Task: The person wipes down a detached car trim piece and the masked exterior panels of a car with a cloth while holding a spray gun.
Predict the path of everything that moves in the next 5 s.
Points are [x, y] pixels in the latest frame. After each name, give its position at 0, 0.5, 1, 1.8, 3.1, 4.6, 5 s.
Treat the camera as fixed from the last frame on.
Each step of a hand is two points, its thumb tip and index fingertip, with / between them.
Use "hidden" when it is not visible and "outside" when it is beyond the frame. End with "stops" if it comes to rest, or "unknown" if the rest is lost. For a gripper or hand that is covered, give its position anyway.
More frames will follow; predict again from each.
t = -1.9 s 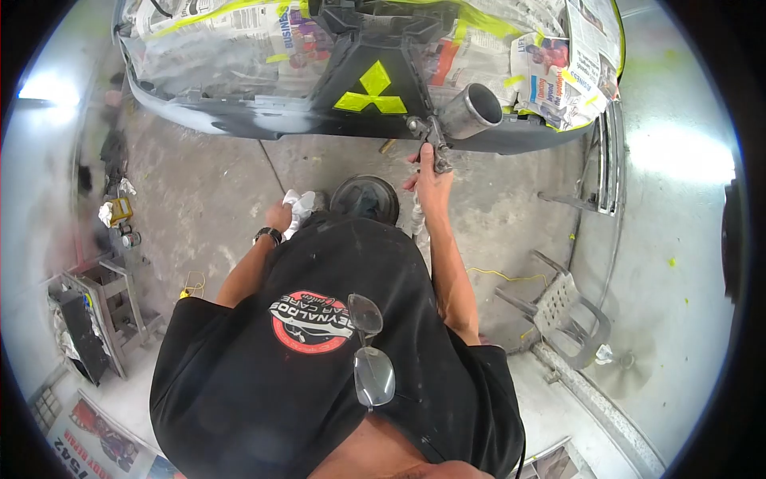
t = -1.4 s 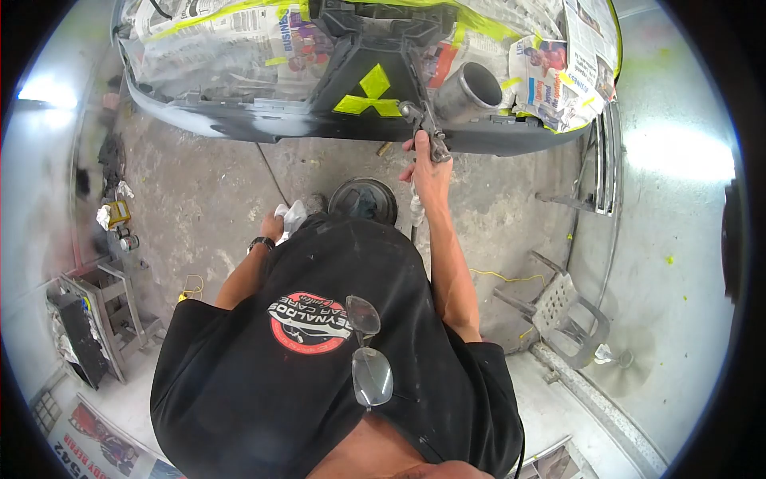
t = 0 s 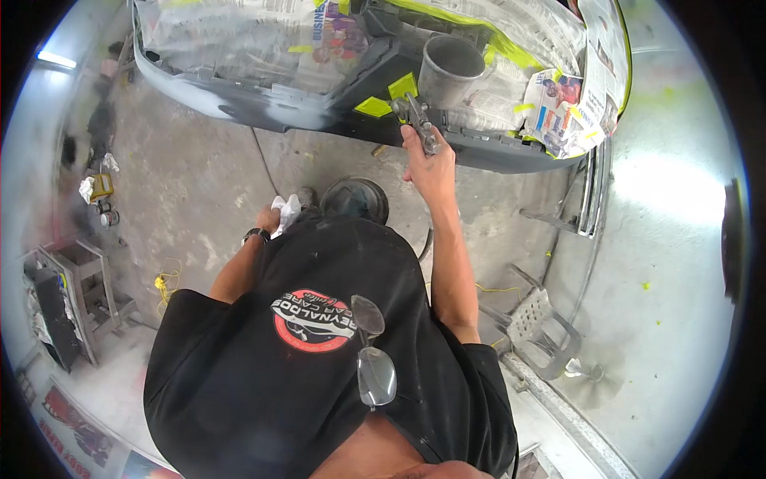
metal spray gun with cup: [430, 103] [418, 102] [390, 110] [401, 140] [425, 131] [461, 133] [460, 128]
white wiping cloth: [285, 212] [285, 212] [283, 215] [290, 161] [320, 122] [361, 80] [342, 94]
left hand: [276, 208]/[273, 207] [275, 207]/[273, 208] [272, 210]/[270, 209] [289, 167]/[278, 154] [367, 148]/[358, 120] [376, 107]/[399, 86] [359, 122]/[382, 103]
right hand: [405, 127]/[409, 136] [393, 125]/[399, 131] [367, 141]/[377, 139] [378, 163]/[382, 165] [402, 155]/[404, 149] [439, 152]/[429, 157] [434, 145]/[429, 146]

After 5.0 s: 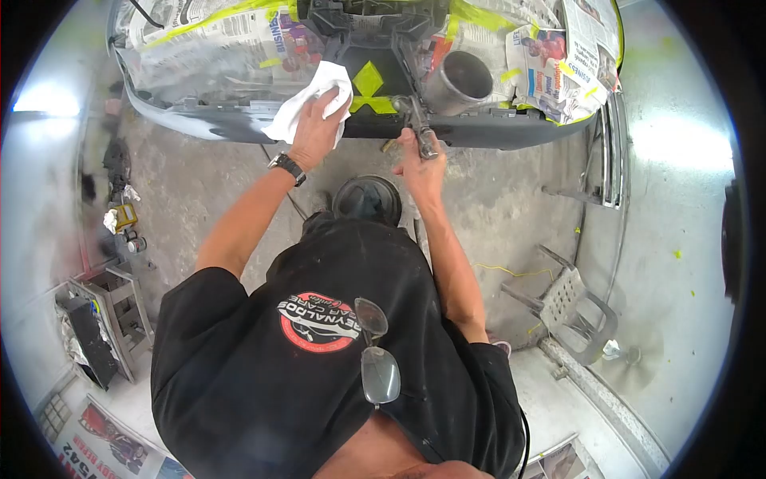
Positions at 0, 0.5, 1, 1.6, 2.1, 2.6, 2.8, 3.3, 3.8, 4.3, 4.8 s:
metal spray gun with cup: [431, 107] [438, 129] [468, 151] [482, 165] [465, 157] [442, 143] [427, 136] [416, 129] [400, 120] [384, 119] [368, 119]
white wiping cloth: [311, 98] [303, 112] [343, 127] [317, 131] [411, 142] [301, 145] [340, 144] [338, 153] [341, 156] [325, 144] [324, 142]
left hand: [335, 121]/[351, 98] [323, 135]/[306, 110] [398, 130]/[361, 120] [345, 126]/[316, 130] [411, 138]/[407, 136] [282, 133]/[293, 123] [321, 130]/[332, 123] [319, 138]/[330, 135] [316, 135]/[331, 135] [308, 125]/[315, 128] [308, 123]/[313, 123]
right hand: [404, 130]/[405, 132] [421, 146]/[412, 160] [455, 173]/[444, 179] [466, 187]/[457, 193] [452, 182]/[446, 185] [430, 167]/[421, 175] [415, 162]/[407, 170] [397, 153]/[396, 158] [379, 146]/[383, 148] [364, 147]/[372, 147] [348, 150]/[361, 146]

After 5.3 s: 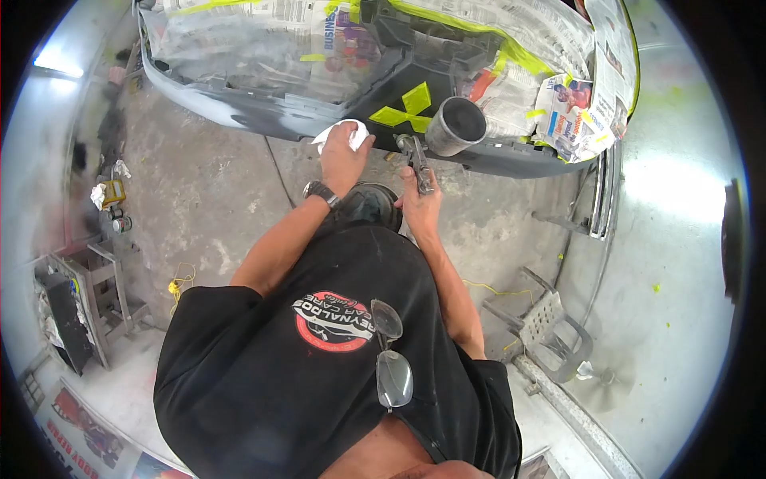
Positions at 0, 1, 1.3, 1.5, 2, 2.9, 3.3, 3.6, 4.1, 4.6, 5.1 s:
metal spray gun with cup: [427, 144] [435, 146] [442, 146] [436, 145] [436, 143] [436, 122] [437, 122] [434, 122] [424, 121] [441, 129] [435, 129]
white wiping cloth: [346, 133] [345, 129] [349, 127] [345, 129] [347, 128] [342, 127] [344, 126] [344, 126] [342, 129] [357, 108] [361, 111]
left hand: [371, 137]/[356, 126] [388, 130]/[370, 117] [391, 128]/[372, 118] [391, 130]/[371, 118] [391, 129]/[371, 118] [390, 129]/[371, 118] [391, 128]/[371, 119] [390, 129]/[371, 118] [383, 131]/[370, 119] [377, 121]/[394, 106] [370, 119]/[396, 107]
right hand: [404, 168]/[411, 164] [414, 172]/[414, 173] [420, 170]/[419, 168] [416, 169]/[414, 169] [415, 167]/[413, 169] [415, 149]/[415, 148] [413, 149]/[415, 149] [410, 150]/[413, 147] [401, 152]/[404, 148] [416, 158]/[418, 154] [410, 155]/[412, 154]

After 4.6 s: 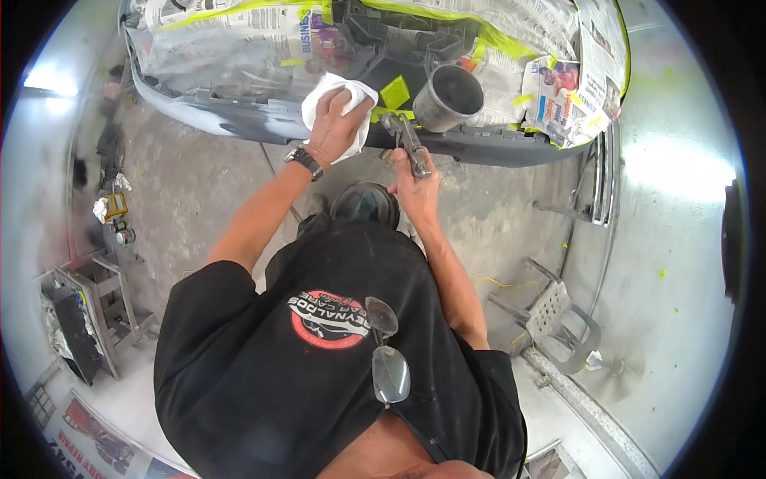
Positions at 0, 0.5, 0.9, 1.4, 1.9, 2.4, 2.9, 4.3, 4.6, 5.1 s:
metal spray gun with cup: [420, 121] [414, 122] [421, 121] [413, 129] [404, 132] [427, 131] [441, 142] [454, 121] [452, 107] [432, 98]
white wiping cloth: [336, 108] [340, 110] [348, 104] [320, 114] [320, 122] [335, 137] [337, 136] [351, 130] [350, 119] [353, 107]
left hand: [358, 119]/[373, 102] [351, 117]/[374, 103] [353, 119]/[375, 108] [334, 138]/[341, 118] [357, 151]/[360, 127] [373, 156]/[377, 132] [375, 154]/[380, 132] [387, 155]/[390, 123] [379, 133]/[377, 98] [374, 118]/[383, 83]
right hand: [395, 152]/[400, 148] [390, 150]/[393, 148] [397, 147]/[398, 150] [392, 157]/[393, 162] [383, 158]/[390, 159] [404, 155]/[403, 159] [422, 162]/[416, 166] [433, 141]/[424, 148] [432, 126]/[424, 132] [408, 126]/[406, 132]

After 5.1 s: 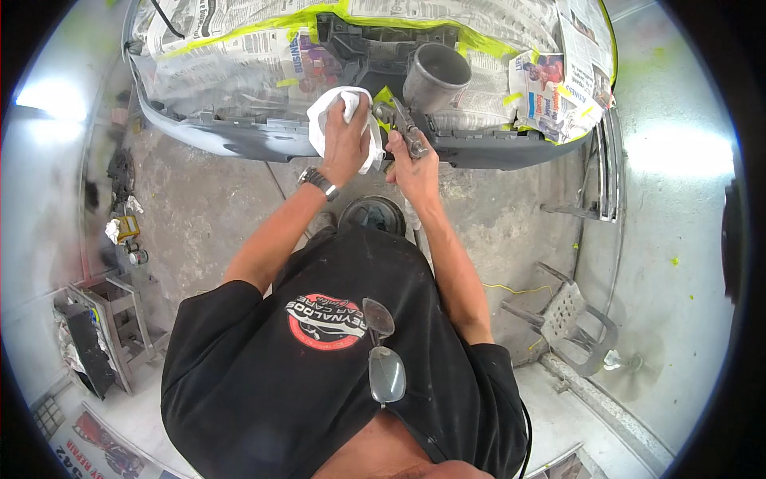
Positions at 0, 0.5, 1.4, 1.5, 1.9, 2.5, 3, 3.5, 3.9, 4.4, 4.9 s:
metal spray gun with cup: [414, 104] [437, 116] [404, 113] [404, 116] [403, 120] [403, 120] [400, 119] [400, 119] [401, 118] [423, 126] [437, 124]
white wiping cloth: [342, 120] [349, 88] [314, 112] stops
left hand: [364, 129]/[368, 95] [358, 91]/[377, 64] [316, 132]/[323, 104] stops
right hand: [393, 132]/[394, 139] [416, 136]/[413, 142] [384, 137]/[387, 144] [383, 142]/[388, 149] [384, 144]/[388, 155] [381, 145]/[387, 151] [379, 146]/[384, 153] [379, 144]/[384, 153] [380, 144]/[386, 152] [404, 148]/[405, 153] [419, 141]/[416, 155]

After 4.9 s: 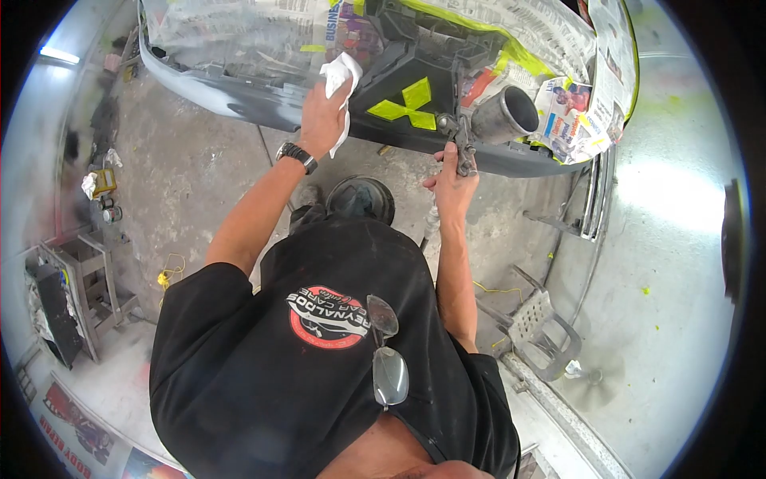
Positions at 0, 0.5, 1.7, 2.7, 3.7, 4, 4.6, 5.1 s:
metal spray gun with cup: [473, 129] [472, 115] [428, 144] [468, 165] [492, 201] [487, 201] [488, 207] [485, 209]
white wiping cloth: [341, 84] [341, 84] [335, 85] [362, 130] [425, 136] [372, 142] [400, 146] [255, 100]
left hand: [340, 108]/[353, 79] [340, 109]/[355, 79] [343, 121]/[350, 89] [397, 160]/[407, 137] [437, 165]/[445, 150] [375, 161]/[385, 149] [385, 132]/[365, 143] [259, 84]/[235, 91]
right hand: [453, 143]/[443, 154] [453, 127]/[439, 137] [405, 164]/[408, 164] [449, 182]/[442, 183] [470, 216]/[468, 214] [466, 217]/[463, 216] [471, 224]/[463, 222] [469, 225]/[461, 222]

